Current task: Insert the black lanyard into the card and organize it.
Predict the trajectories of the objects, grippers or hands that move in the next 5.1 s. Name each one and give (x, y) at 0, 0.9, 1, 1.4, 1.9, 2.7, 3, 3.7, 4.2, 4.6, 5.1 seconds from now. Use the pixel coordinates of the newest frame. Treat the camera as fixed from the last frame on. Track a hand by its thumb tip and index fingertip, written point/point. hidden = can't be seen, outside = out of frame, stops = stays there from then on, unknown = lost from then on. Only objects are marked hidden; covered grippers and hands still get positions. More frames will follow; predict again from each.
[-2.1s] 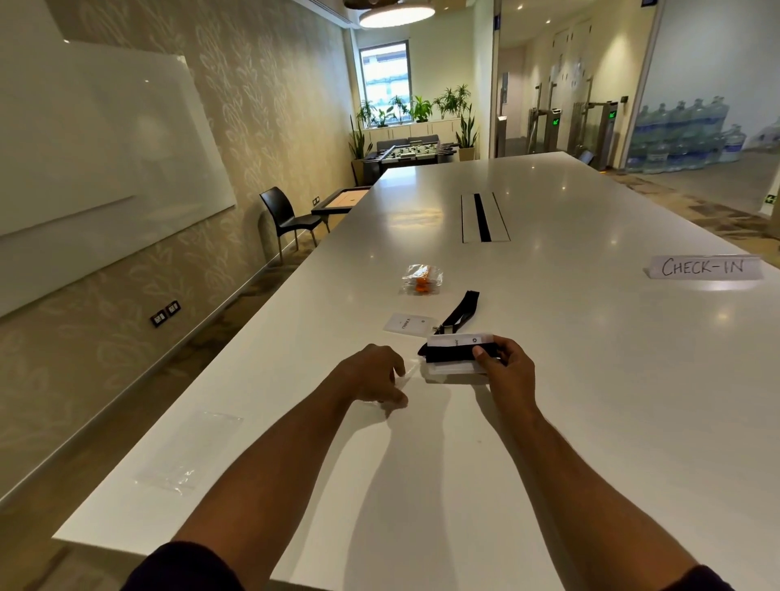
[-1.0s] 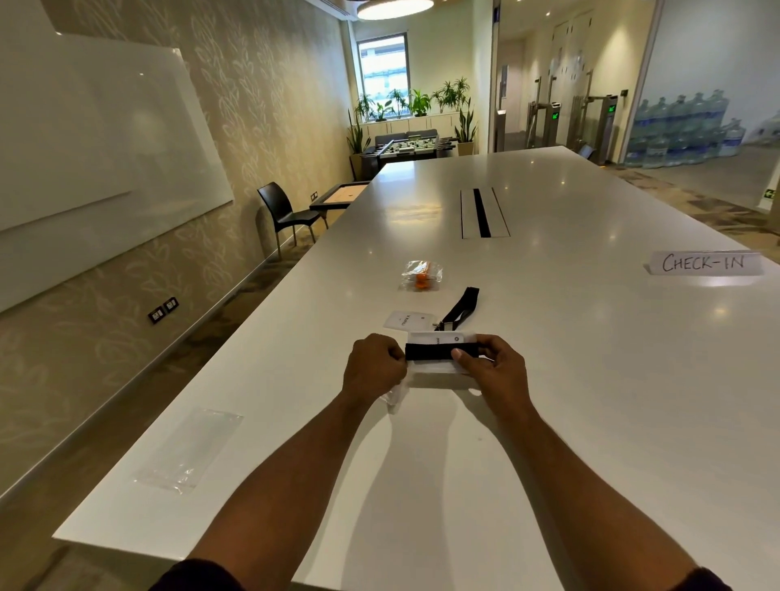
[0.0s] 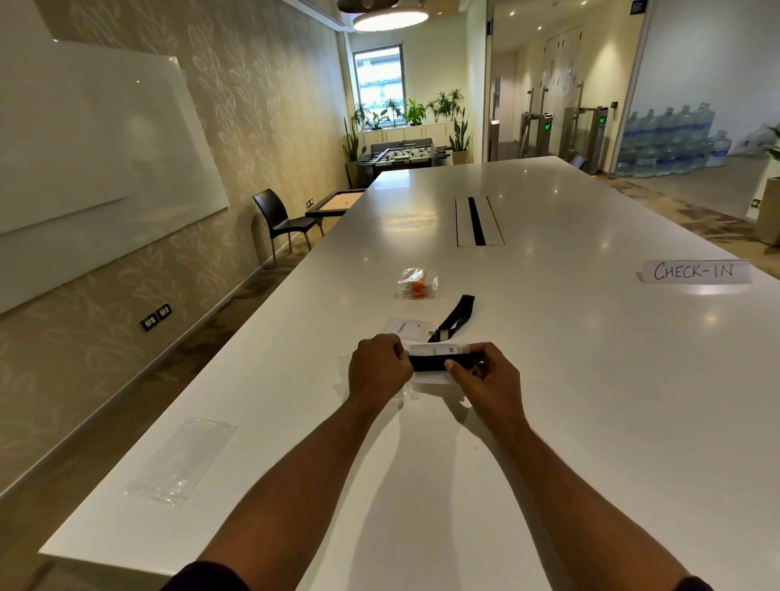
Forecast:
white card wrapped in black lanyard: (438, 362) (445, 354) (445, 355) (394, 350) (441, 301) (447, 283) (458, 271) (457, 283) (456, 280) (457, 286) (457, 286)
clear plastic bag: (403, 389) (440, 346) (441, 345) (394, 348) (441, 299) (445, 282) (458, 271) (459, 283) (456, 279) (459, 286) (459, 286)
white name card in clear holder: (407, 328) (407, 328) (407, 328) (407, 328) (407, 328) (407, 328) (407, 328) (407, 328) (407, 328) (414, 332) (416, 341)
black lanyard: (456, 318) (456, 318) (456, 318) (456, 318) (456, 318) (456, 318) (456, 318) (456, 318) (456, 318) (440, 281) (436, 334)
left hand: (404, 354)/(402, 359) (436, 347)/(435, 351) (439, 348)/(438, 350) (447, 346)/(446, 345) (453, 317)/(430, 316) (439, 300)/(440, 301) (450, 282)/(438, 277) (439, 302)/(447, 304) (443, 298)/(442, 303) (397, 345)/(406, 323) (412, 355)/(405, 340)
right hand: (450, 365)/(461, 355) (449, 368)/(445, 349) (449, 368)/(446, 354) (447, 371)/(448, 367) (455, 330)/(458, 335) (463, 297)/(472, 294) (466, 285)/(478, 278) (464, 289)/(469, 292) (461, 287)/(464, 279) (424, 353)/(426, 336) (441, 360)/(434, 345)

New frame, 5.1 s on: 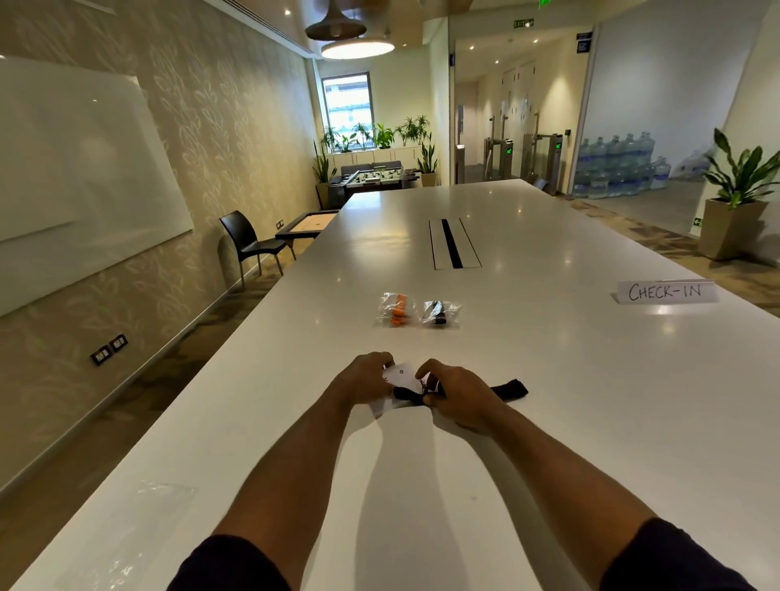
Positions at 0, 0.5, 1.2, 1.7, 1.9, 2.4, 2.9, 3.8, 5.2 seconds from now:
white name card in clear holder: (401, 377) (379, 350) (379, 350) (416, 341) (403, 328) (379, 338) (379, 379) (406, 394) (412, 371)
black lanyard: (436, 389) (448, 406) (457, 417) (461, 434) (469, 459) (461, 463) (412, 359) (403, 402) (412, 383)
left hand: (397, 391)/(388, 375) (372, 349)/(377, 340) (371, 356)/(370, 343) (404, 347)/(398, 335) (392, 336)/(383, 328) (371, 346)/(355, 332) (371, 384)/(367, 364) (382, 393)/(404, 376) (403, 366)/(407, 357)
right hand: (428, 396)/(420, 379) (438, 334)/(441, 353) (437, 361)/(451, 348) (421, 359)/(411, 343) (418, 364)/(409, 364) (402, 368)/(410, 386) (424, 318)/(420, 310) (438, 391)/(432, 342) (438, 373)/(425, 376)

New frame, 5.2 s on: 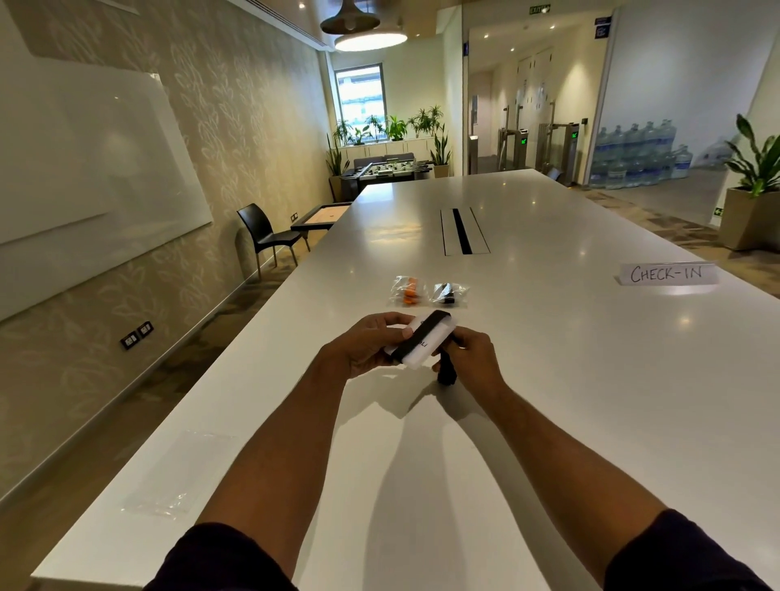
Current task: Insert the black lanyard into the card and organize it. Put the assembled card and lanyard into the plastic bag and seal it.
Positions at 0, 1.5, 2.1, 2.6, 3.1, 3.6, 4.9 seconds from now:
white name card in clear holder: (422, 339) (417, 355) (398, 384) (395, 394) (398, 391) (449, 349) (449, 355)
black lanyard: (420, 336) (415, 356) (395, 382) (392, 393) (395, 389) (447, 346) (446, 351)
clear plastic bag: (178, 473) (178, 473) (178, 473) (205, 467) (232, 461) (373, 418) (374, 378)
left hand: (413, 332)/(417, 325) (406, 361)/(403, 352) (386, 366)/(388, 370) (229, 453)/(224, 438) (237, 439)/(239, 449) (361, 388)/(363, 399) (404, 392)/(409, 392)
right hand: (445, 340)/(433, 343) (415, 346)/(410, 337) (413, 367)/(410, 369) (408, 376)/(410, 372) (413, 373)/(416, 371) (467, 353)/(478, 350) (463, 357)/(475, 356)

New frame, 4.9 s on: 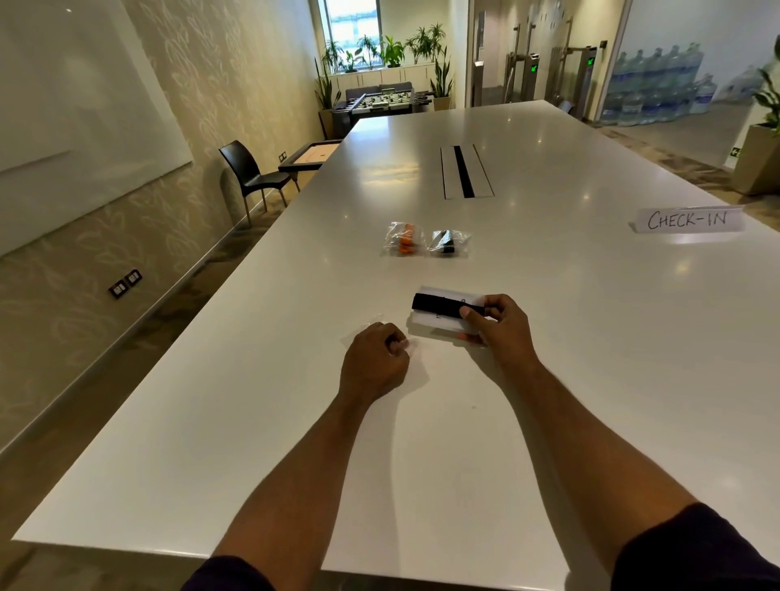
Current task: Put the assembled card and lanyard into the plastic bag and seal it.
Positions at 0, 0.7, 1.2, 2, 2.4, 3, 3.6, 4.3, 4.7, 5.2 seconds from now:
white name card in clear holder: (447, 310) (428, 323) (421, 322) (423, 332) (391, 322) (397, 329) (441, 287) (449, 245) (453, 221) (447, 233)
black lanyard: (445, 306) (426, 320) (419, 318) (420, 331) (386, 325) (393, 332) (438, 288) (449, 245) (454, 221) (447, 233)
clear plastic bag: (366, 338) (362, 327) (371, 323) (359, 334) (378, 328) (395, 327) (442, 283) (448, 237) (448, 212) (444, 226)
left hand: (398, 350)/(404, 349) (388, 334)/(396, 336) (384, 340)/(394, 344) (399, 336)/(407, 316) (438, 341)/(447, 309) (449, 333)/(462, 307) (442, 311)/(434, 297) (448, 278)/(445, 262) (441, 238)/(445, 228) (427, 229)/(429, 217)
right hand: (463, 313)/(476, 310) (445, 321)/(460, 318) (443, 324)/(456, 321) (427, 334)/(441, 334) (437, 337)/(428, 326) (446, 340)/(439, 324) (449, 311)/(459, 307) (452, 278)/(453, 271) (464, 229)/(476, 230) (457, 236)/(453, 233)

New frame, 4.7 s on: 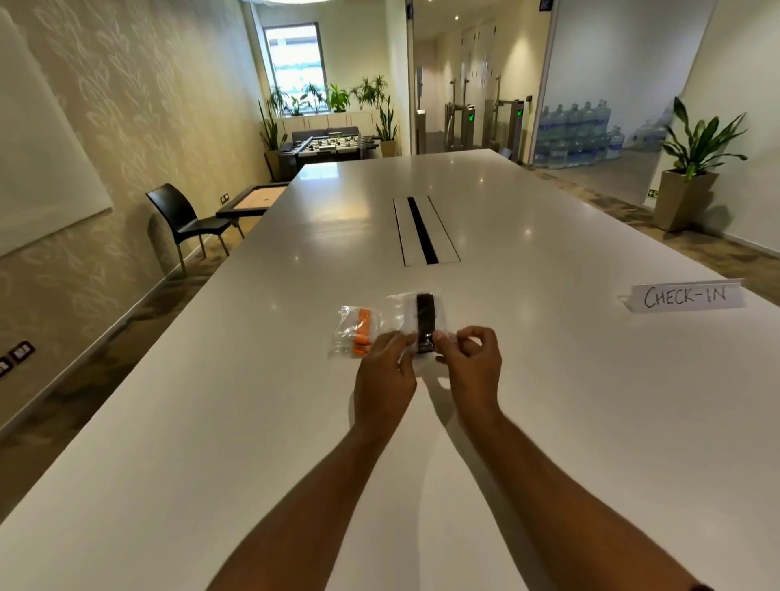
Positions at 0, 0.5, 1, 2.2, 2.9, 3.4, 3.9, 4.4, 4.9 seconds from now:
white name card in clear holder: (424, 323) (414, 330) (413, 331) (409, 382) (554, 431) (578, 452) (571, 453) (683, 426) outside
black lanyard: (425, 323) (415, 330) (415, 330) (409, 382) (556, 431) (578, 452) (571, 453) (683, 426) outside
clear plastic bag: (419, 322) (411, 330) (407, 331) (409, 385) (555, 438) (577, 457) (571, 458) (687, 435) outside
bagged card with orange lanyard: (357, 331) (361, 326) (364, 320) (374, 383) (517, 442) (536, 433) (529, 440) (650, 416) (761, 381)
left hand: (408, 346)/(413, 332) (389, 329)/(390, 312) (375, 326)/(352, 337) (373, 383)/(369, 379) (515, 431)/(505, 437) (527, 439)/(511, 443) (524, 447)/(501, 449) (644, 417)/(620, 434) outside/(746, 378)
right hand: (439, 334)/(455, 336) (428, 334)/(423, 330) (419, 330)/(434, 322) (416, 397)/(424, 371) (575, 459)/(574, 422) (601, 488)/(602, 450) (596, 489)/(589, 444) (729, 452)/(708, 412) outside

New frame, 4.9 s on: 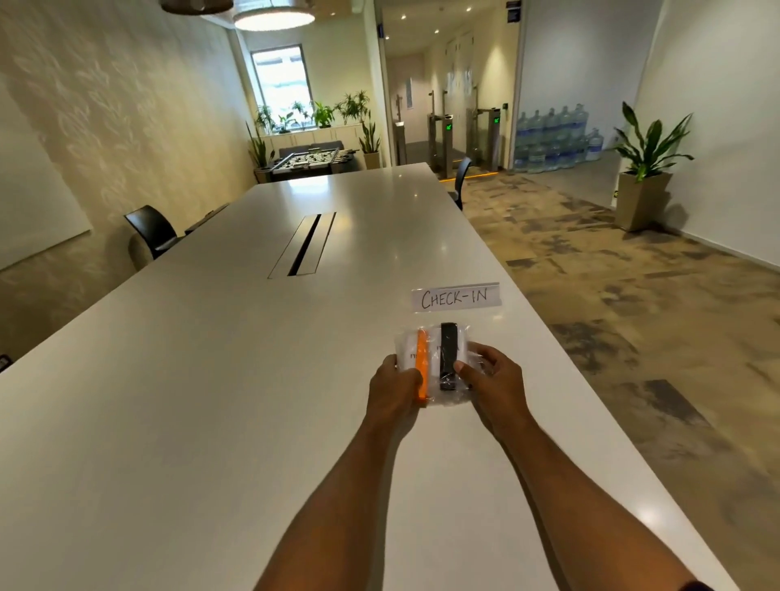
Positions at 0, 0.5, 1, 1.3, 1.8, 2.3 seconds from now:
white name card in clear holder: (448, 357) (469, 324) (477, 317) (478, 312) (479, 316) hidden
black lanyard: (448, 357) (469, 324) (478, 317) (480, 312) (480, 316) hidden
clear plastic bag: (448, 362) (470, 327) (473, 320) (474, 313) (476, 316) hidden
bagged card with orange lanyard: (419, 363) (443, 327) (444, 316) (448, 319) stops
left hand: (423, 384)/(418, 361) (446, 331)/(434, 309) (449, 321)/(440, 318) (462, 338)/(448, 307) (460, 338)/(451, 316) (455, 343)/(439, 308)
right hand: (455, 367)/(467, 347) (478, 328)/(490, 307) (491, 317)/(486, 309) (465, 316)/(479, 304) (463, 324)/(472, 314) (463, 320)/(471, 295)

